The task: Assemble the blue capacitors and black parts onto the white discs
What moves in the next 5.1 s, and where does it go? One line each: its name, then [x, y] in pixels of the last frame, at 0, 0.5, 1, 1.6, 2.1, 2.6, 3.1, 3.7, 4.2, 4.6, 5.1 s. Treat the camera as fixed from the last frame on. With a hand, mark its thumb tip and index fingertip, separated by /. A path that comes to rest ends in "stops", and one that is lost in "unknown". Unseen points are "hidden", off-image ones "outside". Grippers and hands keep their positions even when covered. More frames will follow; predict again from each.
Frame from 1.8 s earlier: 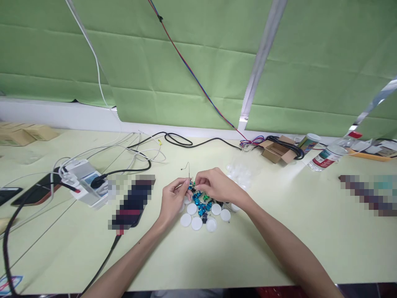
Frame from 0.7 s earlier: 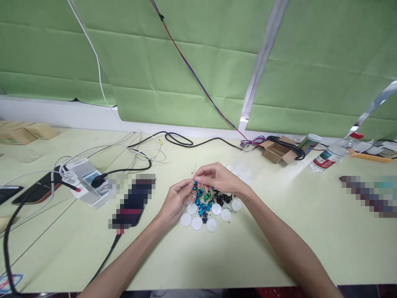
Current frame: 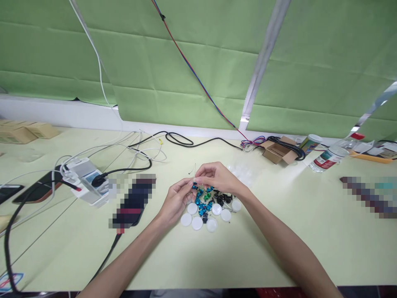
small blue component with thin wire: [195, 185] [194, 185] [191, 179] stops
right hand: [194, 182]/[197, 181] [194, 181]/[199, 182] [200, 178]/[198, 176] stops

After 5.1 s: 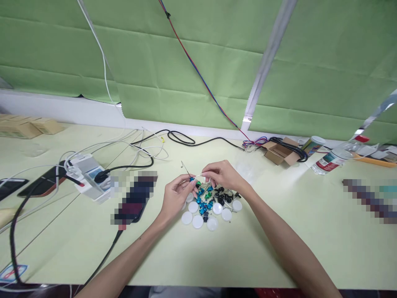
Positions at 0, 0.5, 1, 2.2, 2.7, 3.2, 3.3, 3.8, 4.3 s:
right hand: [203, 174]/[204, 181] [201, 174]/[203, 174] [205, 178]/[201, 170] [202, 171]/[207, 177] [201, 169]/[209, 178] [202, 174]/[201, 167] [202, 174]/[201, 169] [202, 172]/[205, 177] [203, 172]/[205, 175]

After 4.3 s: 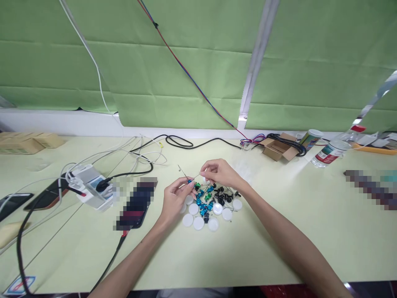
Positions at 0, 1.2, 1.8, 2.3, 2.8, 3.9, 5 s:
small blue component with thin wire: [190, 180] [209, 185] [213, 190] [210, 187] [211, 187] [212, 188] [209, 185]
small thin screwdriver: [198, 175] [220, 184] [226, 186] [223, 185] [222, 187] [224, 187] [224, 185]
left hand: [196, 184]/[194, 182] [213, 187]/[213, 185] [215, 192]/[216, 191] [217, 190]/[216, 189] [216, 190]/[215, 189] [216, 191]/[216, 190] [215, 187]/[214, 187]
right hand: [200, 175]/[202, 177] [224, 186]/[218, 185] [229, 185]/[224, 184] [228, 188]/[223, 182] [228, 187]/[222, 182] [227, 187]/[224, 190] [227, 188]/[221, 184]

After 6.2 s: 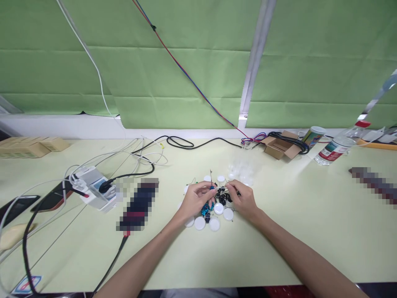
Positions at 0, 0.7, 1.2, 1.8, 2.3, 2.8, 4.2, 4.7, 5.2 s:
right hand: [229, 186]/[226, 190] [229, 186]/[223, 182] [229, 186]/[224, 187] [228, 187]/[228, 195] [226, 190]/[223, 183] [228, 189]/[222, 185] [228, 187]/[224, 182] [229, 187]/[225, 188] [228, 188]/[226, 192]

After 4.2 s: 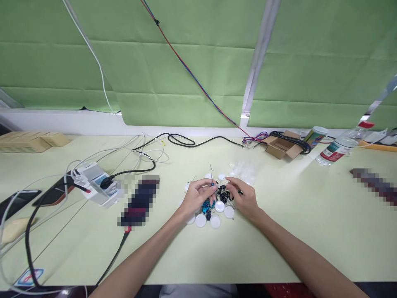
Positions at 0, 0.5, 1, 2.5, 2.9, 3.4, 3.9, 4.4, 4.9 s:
small thin screwdriver: [226, 182] [227, 184] [226, 185] [225, 186] [226, 188] stops
right hand: [230, 185]/[225, 180] [230, 185]/[226, 186] [229, 186]/[227, 190] [230, 185]/[226, 188] [231, 184]/[230, 191] [231, 184]/[232, 194] stops

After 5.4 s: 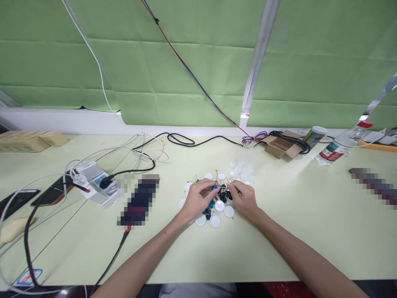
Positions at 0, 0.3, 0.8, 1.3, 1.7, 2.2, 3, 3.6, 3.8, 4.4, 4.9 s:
small blue component with thin wire: [215, 188] [213, 186] [198, 174] [189, 174] [189, 173] [190, 173] [190, 174] [191, 174] [191, 174] [194, 175] [201, 177]
left hand: [220, 189]/[221, 189] [219, 188]/[219, 187] [202, 175]/[200, 174] [193, 174]/[193, 173] [193, 173]/[194, 174] [197, 171]/[189, 168] [196, 170]/[184, 161] [198, 171]/[189, 164] [198, 171]/[190, 165] [200, 172]/[193, 166] [205, 175]/[205, 172]
right hand: [230, 185]/[230, 194] [231, 184]/[229, 192] [231, 184]/[229, 189] [226, 187]/[224, 192] [225, 186]/[221, 185] [222, 187]/[217, 183] [223, 188]/[217, 186] [221, 190]/[216, 187] [222, 190]/[216, 188] [222, 190]/[219, 189] [223, 187]/[220, 184]

